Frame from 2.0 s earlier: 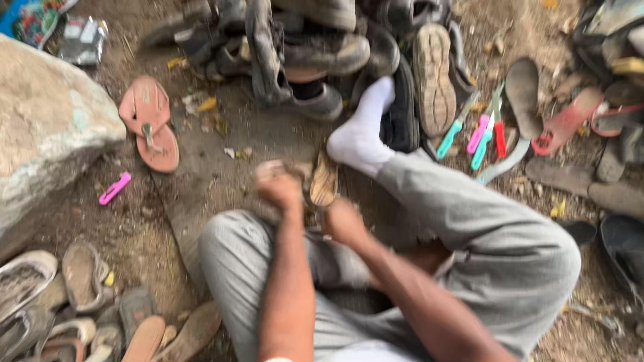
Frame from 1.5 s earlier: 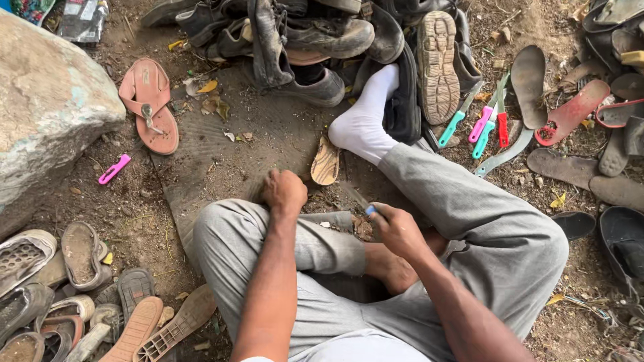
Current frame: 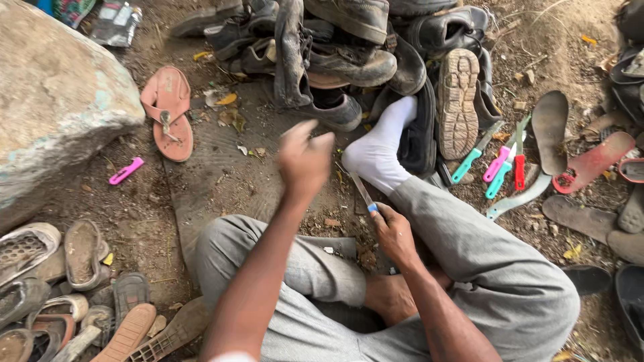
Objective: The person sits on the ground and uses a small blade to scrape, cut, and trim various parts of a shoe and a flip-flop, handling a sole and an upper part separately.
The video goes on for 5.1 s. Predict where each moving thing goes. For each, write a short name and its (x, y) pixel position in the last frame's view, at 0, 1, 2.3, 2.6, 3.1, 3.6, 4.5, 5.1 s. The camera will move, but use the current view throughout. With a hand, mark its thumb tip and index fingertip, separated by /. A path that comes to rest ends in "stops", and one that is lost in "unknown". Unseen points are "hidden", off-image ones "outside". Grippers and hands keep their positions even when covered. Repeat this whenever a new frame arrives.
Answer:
blue-handled knife: (367, 198) (409, 188) (408, 220) (395, 217) (375, 212) (371, 211) (344, 204) (330, 201)
black shoe with red-edged sole: (291, 55) (291, 55) (291, 55) (280, 135) (307, 168) (315, 161) (316, 161) (321, 163)
dusty brown shoe: (350, 67) (325, 120) (339, 224) hidden hidden hidden hidden hidden
left hand: (318, 139)/(311, 129) (287, 144)/(280, 128) (299, 185)/(298, 193) (313, 182)/(293, 168) (290, 206)/(287, 201) (316, 192)/(314, 191) (311, 189)/(309, 195) (316, 190)/(311, 192)
right hand: (373, 211)/(372, 204) (395, 194)/(400, 183) (385, 223)/(389, 224) (412, 166)/(421, 170) (380, 222)/(380, 230) (383, 232)/(377, 227) (328, 207)/(332, 204) (336, 222)/(342, 216)

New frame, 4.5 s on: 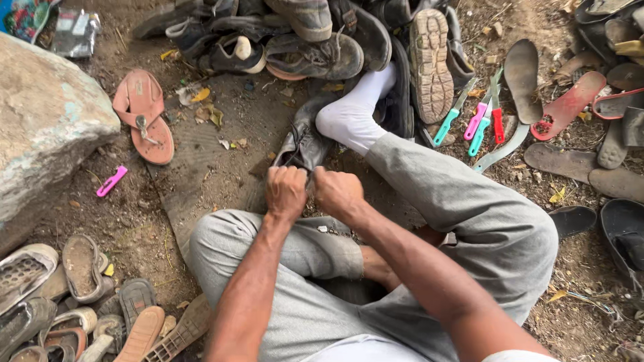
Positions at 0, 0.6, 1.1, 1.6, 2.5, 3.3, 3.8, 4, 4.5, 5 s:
blue-handled knife: (337, 183) (323, 181) (333, 201) (355, 232) (350, 225) (342, 208) (337, 198) (333, 211) (360, 196) (343, 177)
black shoe with red-edged sole: (305, 143) (313, 143) (318, 144) (338, 160) (357, 166) (300, 191) (295, 185) (294, 182) (297, 183) (315, 180)
left hand: (303, 172)/(302, 178) (308, 172)/(304, 175) (321, 174)/(317, 173) (346, 179)/(346, 175) (350, 180)/(354, 176) (343, 181)/(346, 180) (340, 162)/(328, 169) (331, 156)/(321, 165) (322, 141)/(318, 150) (335, 170)/(328, 169)
right hand: (322, 187)/(326, 184) (332, 202)/(337, 194) (333, 206)/(337, 208) (352, 233)/(356, 238) (346, 229)/(342, 240) (356, 201)/(358, 208) (334, 202)/(334, 216) (326, 218)/(326, 229) (361, 210)/(356, 220) (347, 183)/(345, 187)

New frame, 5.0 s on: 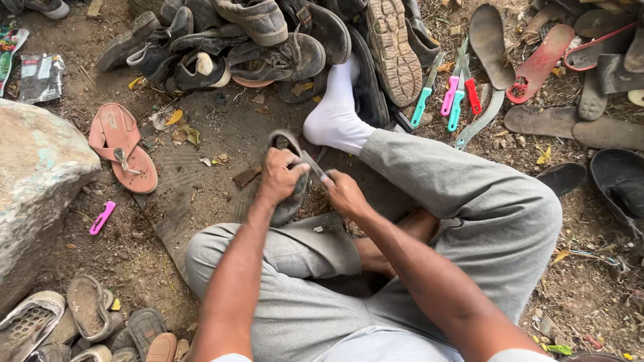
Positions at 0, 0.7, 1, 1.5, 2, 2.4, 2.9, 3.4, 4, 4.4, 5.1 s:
blue-handled knife: (319, 171) (312, 208) (306, 221) (321, 200) (334, 192) (347, 219) (339, 201) hidden hidden hidden (328, 194)
black shoe with red-edged sole: (286, 181) (285, 168) (280, 177) (302, 166) (308, 163) (315, 176) (304, 167) (300, 190) (303, 178) (314, 170) (303, 161)
left hand: (309, 166)/(301, 165) (293, 158)/(290, 160) (287, 151)/(284, 153) (313, 181)/(300, 193) (317, 163)/(314, 183) (313, 176)/(315, 184) (285, 183)/(279, 185) (301, 155)/(282, 157) (292, 155)/(286, 162) (268, 160)/(263, 167) (299, 228)/(287, 231)
right hand: (323, 176)/(324, 180) (309, 215)/(311, 216) (304, 221)/(306, 221) (320, 205)/(320, 204) (335, 203)/(337, 205) (345, 224)/(351, 228) (345, 220)/(345, 218) (318, 161)/(309, 151) (325, 184)/(316, 161) (341, 211)/(323, 189) (365, 206)/(343, 195)

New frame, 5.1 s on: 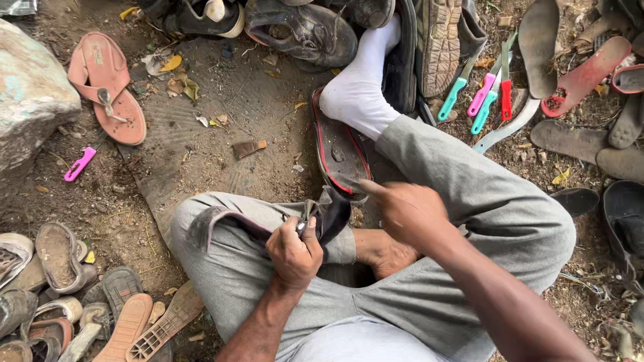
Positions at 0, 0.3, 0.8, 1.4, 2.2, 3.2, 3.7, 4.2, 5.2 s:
blue-handled knife: (347, 183) (370, 206) (344, 189) (358, 176) (378, 159) (454, 136) (450, 140) (452, 158) (398, 159)
black shoe with red-edged sole: (340, 153) (349, 153) (363, 156) (359, 159) (359, 142) (359, 142) (357, 161) (50, 251) hidden
black shoe upper: (272, 229) (276, 232) (275, 244) (279, 251) (272, 169) hidden hidden hidden hidden
grey lace-up shoe: (304, 33) (304, 33) (304, 33) (304, 33) (304, 33) (304, 33) (304, 33) (304, 33) (299, 130)
left hand: (313, 216)/(300, 217) (313, 232)/(299, 232) (306, 243)/(289, 243) (292, 248)/(280, 250) (316, 139)/(306, 140) (579, 8)/outside (340, 128)/(320, 134) (191, 214)/(195, 206) (286, 155)/(280, 157)
right hand: (384, 204)/(363, 186) (394, 222)/(378, 206) (384, 214)/(361, 193) (368, 210)/(365, 203) (375, 180)/(377, 178) (439, 143)/(433, 142) (431, 148)/(425, 143) (433, 166)/(427, 161) (386, 178)/(380, 176)

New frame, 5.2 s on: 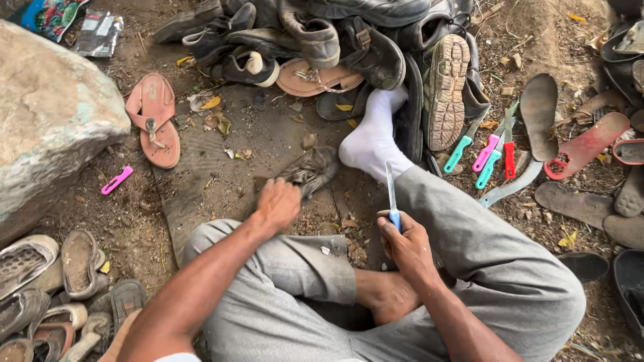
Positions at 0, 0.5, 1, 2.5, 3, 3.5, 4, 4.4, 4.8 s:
blue-handled knife: (392, 203) (339, 203) (306, 172) (322, 219) (326, 238) (338, 239) (364, 231) (357, 201) (333, 240)
grey lace-up shoe: (305, 175) (307, 172) (310, 165) (321, 175) (332, 185) (346, 194) (324, 185) (304, 185) (307, 185)
left hand: (292, 198)/(287, 200) (315, 184)/(307, 186) (304, 182)/(304, 185) (318, 194)/(318, 190) (318, 190)/(321, 188) (331, 199)/(339, 193) (355, 216)/(356, 214) (355, 187)/(353, 182) (354, 183)/(348, 180)
right hand: (381, 220)/(377, 219) (345, 217)/(349, 212) (317, 185)/(321, 189) (319, 228)/(319, 240) (324, 244)/(323, 250) (333, 242)/(328, 254) (360, 231)/(359, 238) (356, 207)/(358, 220) (334, 246)/(337, 249)

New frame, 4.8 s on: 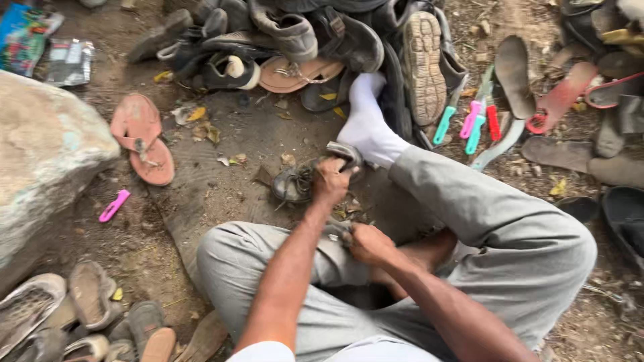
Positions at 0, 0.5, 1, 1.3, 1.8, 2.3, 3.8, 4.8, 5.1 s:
blue-handled knife: (342, 228) (367, 201) (352, 190) (345, 183) (340, 200) (343, 208) (323, 237) (331, 182) (323, 179)
grey lace-up shoe: (310, 179) (302, 183) (306, 187) (310, 187) (319, 186) (325, 185) (321, 187) (326, 213) (329, 214)
left hand: (355, 171)/(348, 169) (326, 163)/(327, 163) (339, 174)/(328, 163) (338, 174)/(329, 171) (340, 174)/(329, 170) (342, 162)/(331, 171) (284, 143)/(288, 156) (324, 215)/(299, 210) (331, 222)/(307, 216)
right hand: (344, 233)/(348, 237) (371, 213)/(373, 213) (352, 190)/(352, 196) (344, 187)/(348, 198) (337, 197)/(339, 201) (341, 204)/(341, 217) (321, 246)/(322, 259) (349, 205)/(337, 180) (348, 201)/(340, 193)

